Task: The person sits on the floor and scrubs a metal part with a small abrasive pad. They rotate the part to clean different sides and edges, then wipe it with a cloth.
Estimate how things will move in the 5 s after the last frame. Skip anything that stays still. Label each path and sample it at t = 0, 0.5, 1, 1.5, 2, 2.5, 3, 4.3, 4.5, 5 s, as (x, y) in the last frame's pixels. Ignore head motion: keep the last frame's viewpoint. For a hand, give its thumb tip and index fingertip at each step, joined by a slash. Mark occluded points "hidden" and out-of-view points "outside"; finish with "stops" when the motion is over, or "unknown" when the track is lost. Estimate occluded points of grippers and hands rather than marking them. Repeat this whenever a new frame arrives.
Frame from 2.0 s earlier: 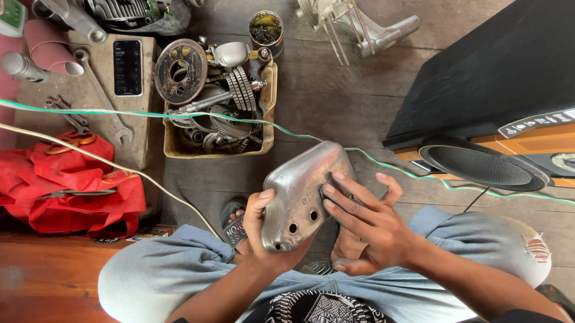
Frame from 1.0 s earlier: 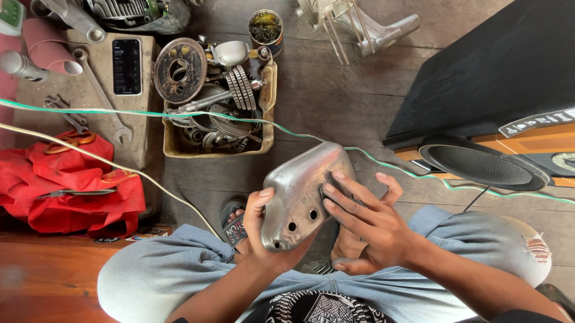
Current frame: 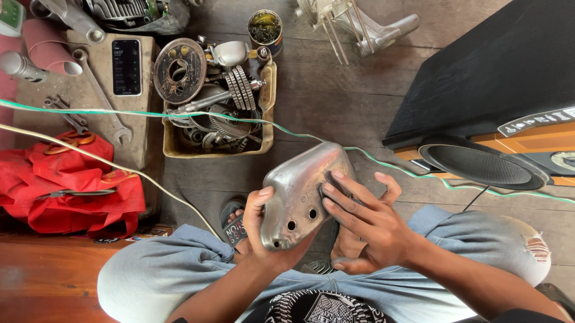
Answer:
silver metal cover with holes: (302, 194) (301, 194) (302, 193) (302, 193) (302, 193) (302, 193) (306, 197) (302, 204) stops
left hand: (264, 192)/(301, 170) (264, 192)/(300, 171) (263, 193)/(300, 169) (264, 195)/(296, 171) (264, 192)/(299, 169) (264, 192)/(301, 169) (270, 198)/(301, 173) (284, 216)/(295, 186) (279, 214)/(297, 186) (269, 209)/(304, 184)

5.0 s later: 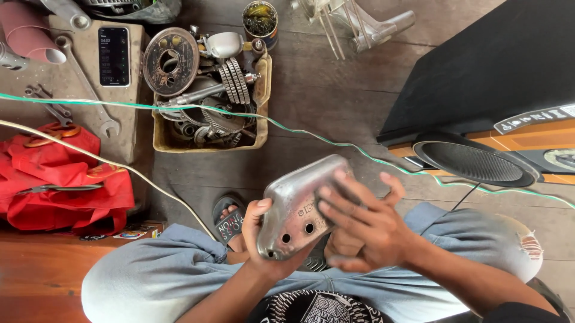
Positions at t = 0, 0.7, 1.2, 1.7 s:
small dark abrasive pad: (323, 195) (334, 199) (337, 194) (324, 189)
right hand: (327, 257)/(320, 204) (335, 265)/(330, 210) (335, 261)/(334, 205) (324, 249)/(321, 199)

